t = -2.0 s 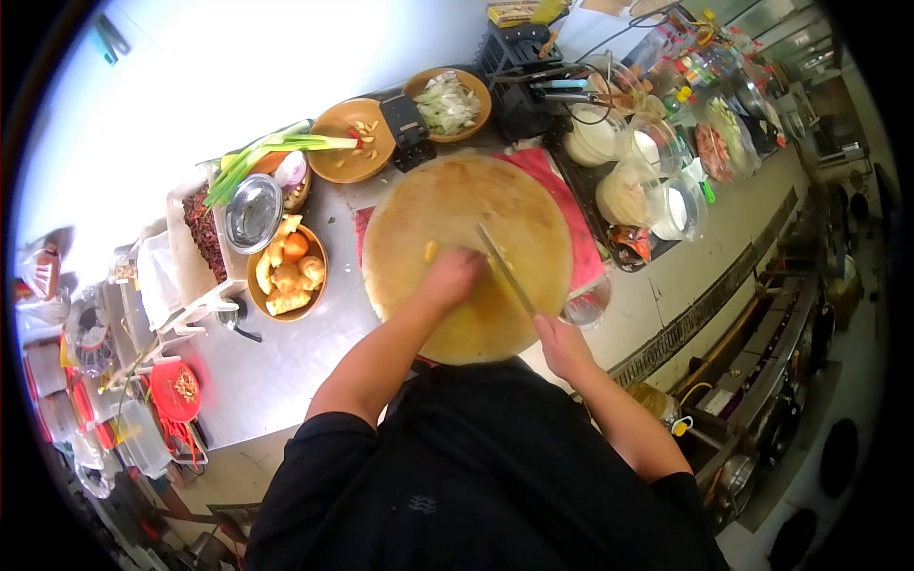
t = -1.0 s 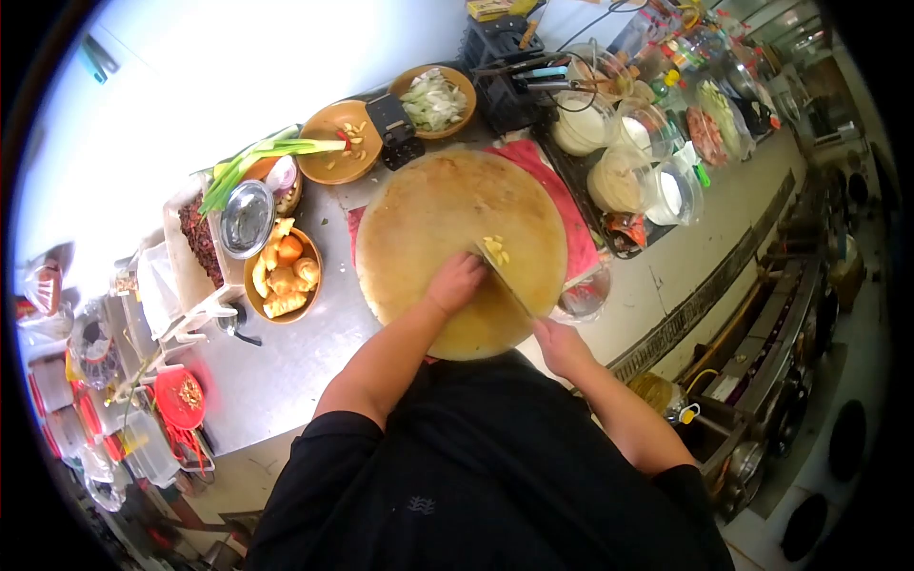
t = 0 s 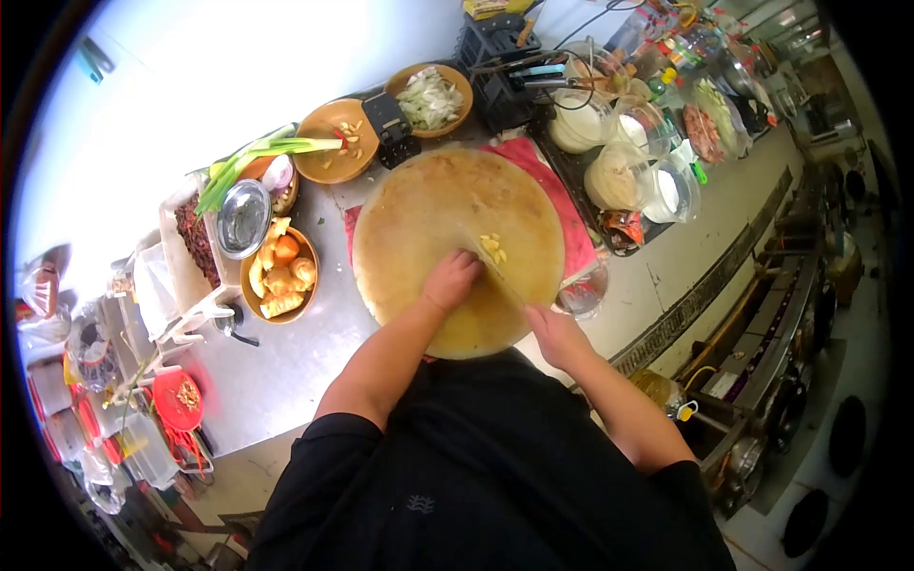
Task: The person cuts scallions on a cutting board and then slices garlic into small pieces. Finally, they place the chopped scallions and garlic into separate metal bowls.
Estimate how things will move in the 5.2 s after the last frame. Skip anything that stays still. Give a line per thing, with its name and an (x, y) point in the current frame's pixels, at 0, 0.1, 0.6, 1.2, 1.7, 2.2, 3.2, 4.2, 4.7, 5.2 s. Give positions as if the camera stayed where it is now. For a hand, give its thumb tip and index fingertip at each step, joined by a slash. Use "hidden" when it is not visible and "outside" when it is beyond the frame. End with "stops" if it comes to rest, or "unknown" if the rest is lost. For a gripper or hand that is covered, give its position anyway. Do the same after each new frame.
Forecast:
steel cleaver: (497, 271) (502, 284) (493, 270) (486, 257) (488, 272) (475, 247) (491, 265) (518, 288) (523, 288) (571, 274)
garlic slices: (493, 247) (493, 247) (493, 247) (493, 247) (493, 247) (493, 247) (493, 247) (505, 247) stops
left hand: (471, 275)/(479, 266) (471, 274)/(480, 266) (470, 276)/(478, 266) (468, 275)/(476, 267) (465, 275)/(473, 266) (465, 274)/(472, 266) (465, 274)/(472, 264) (496, 255)/(488, 248) (511, 243)/(504, 213) (507, 247)/(506, 230)
right hand: (528, 312)/(525, 312) (529, 318)/(528, 318) (527, 312)/(526, 314) (521, 298)/(520, 306) (518, 307)/(518, 312) (510, 289)/(513, 296) (527, 304)/(529, 309) (539, 326)/(554, 301) (547, 326)/(558, 303) (592, 327)/(598, 314)

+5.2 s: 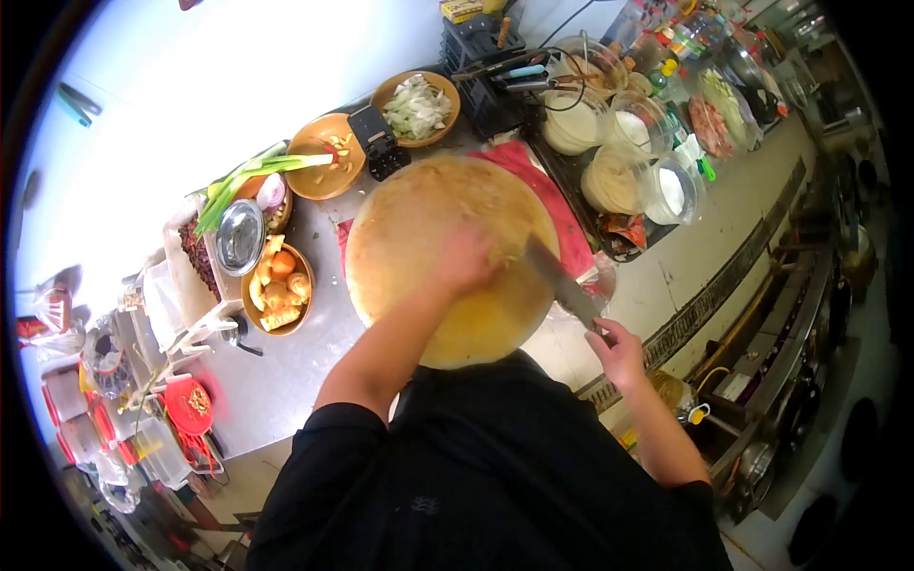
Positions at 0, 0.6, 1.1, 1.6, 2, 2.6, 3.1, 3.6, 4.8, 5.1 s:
steel cleaver: (563, 284) (524, 232) (498, 226) (470, 210) stops
small metal bowl: (238, 237) (238, 237) (238, 237) (237, 234) (235, 232) (236, 233) (337, 223) (389, 199) (411, 195) (402, 193)
handful of chopped scallions: hidden hidden hidden hidden hidden (391, 97) (435, 119) (469, 165) (388, 196) (353, 238)
garlic slices: (501, 258) (467, 258) (440, 258) stops
left hand: (496, 258)/(496, 241) (453, 266)/(455, 261) (266, 244)/(249, 233) (256, 254)/(253, 253) (254, 255)/(247, 250) (257, 249)/(249, 245) (347, 268)/(348, 261) (403, 251)/(401, 244) (366, 309)/(366, 318) (362, 289)/(367, 300)
right hand: (585, 339)/(592, 326) (544, 291)/(554, 270) (529, 293)/(532, 267) (480, 264)/(484, 237) (416, 132)/(410, 96) (411, 109)/(411, 94) (451, 105)/(448, 108) (490, 155)/(476, 151) (412, 163)/(415, 166) (364, 207)/(365, 210)

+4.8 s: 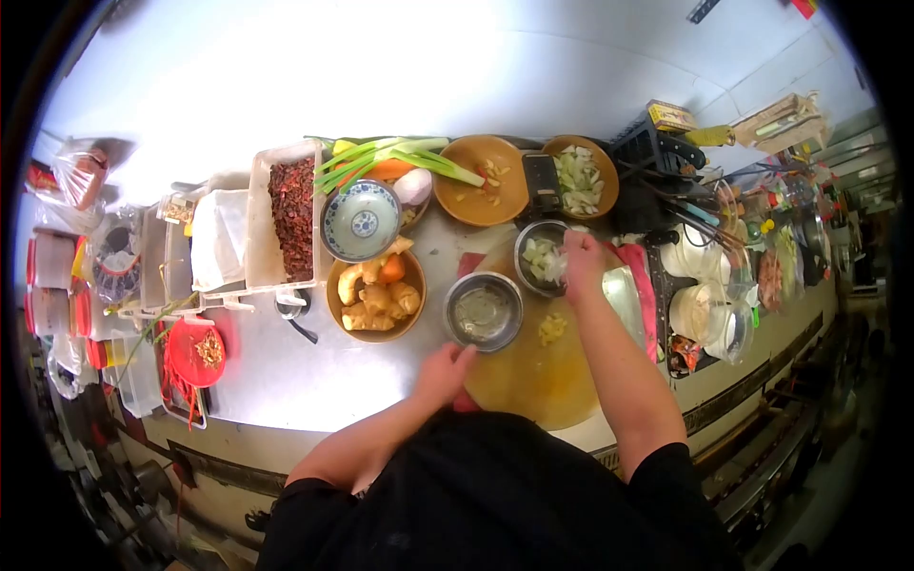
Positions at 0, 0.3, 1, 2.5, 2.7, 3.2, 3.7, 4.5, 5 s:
handful of chopped scallions: (547, 260) (518, 293) (483, 297) stops
left hand: (473, 352)/(464, 358) (472, 329)/(467, 339) (463, 324)/(463, 335) (455, 331)/(456, 339) (455, 334)/(456, 343) (448, 333)/(452, 340) (452, 331)/(455, 340) (460, 327)/(462, 334) (462, 327)/(464, 336)
right hand: (568, 234)/(567, 237) (522, 260)/(517, 261) (572, 222)/(580, 207) (545, 334)/(550, 325) (569, 313)/(567, 313) (554, 254)/(554, 248) (552, 256)/(552, 257) (539, 334)/(544, 325) (510, 303)/(508, 293)

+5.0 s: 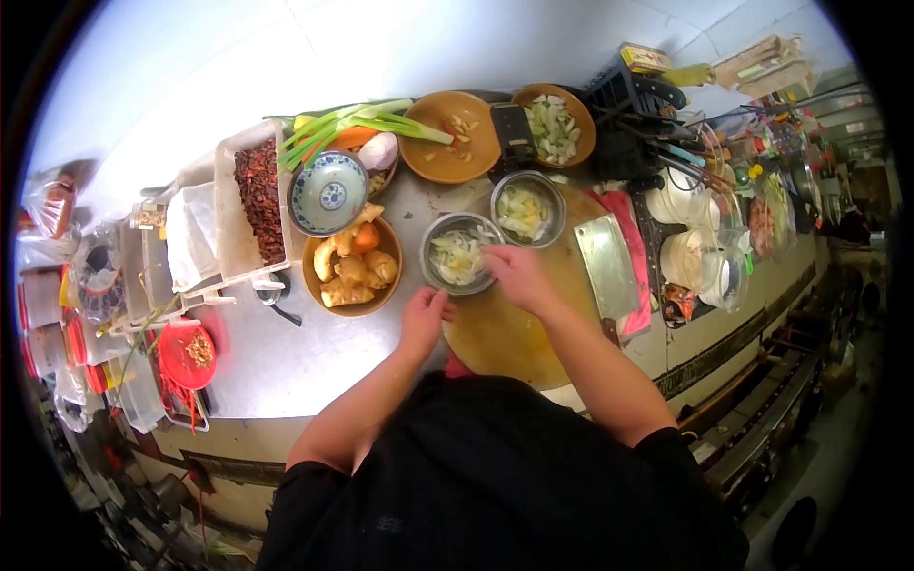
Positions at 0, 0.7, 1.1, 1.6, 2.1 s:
garlic slices: (531, 288) (533, 292) (532, 297) (487, 271) (461, 255)
right hand: (490, 260)/(487, 251) (532, 296)/(532, 277) (533, 305)/(536, 293) (496, 278)/(492, 271) (470, 257)/(465, 253)

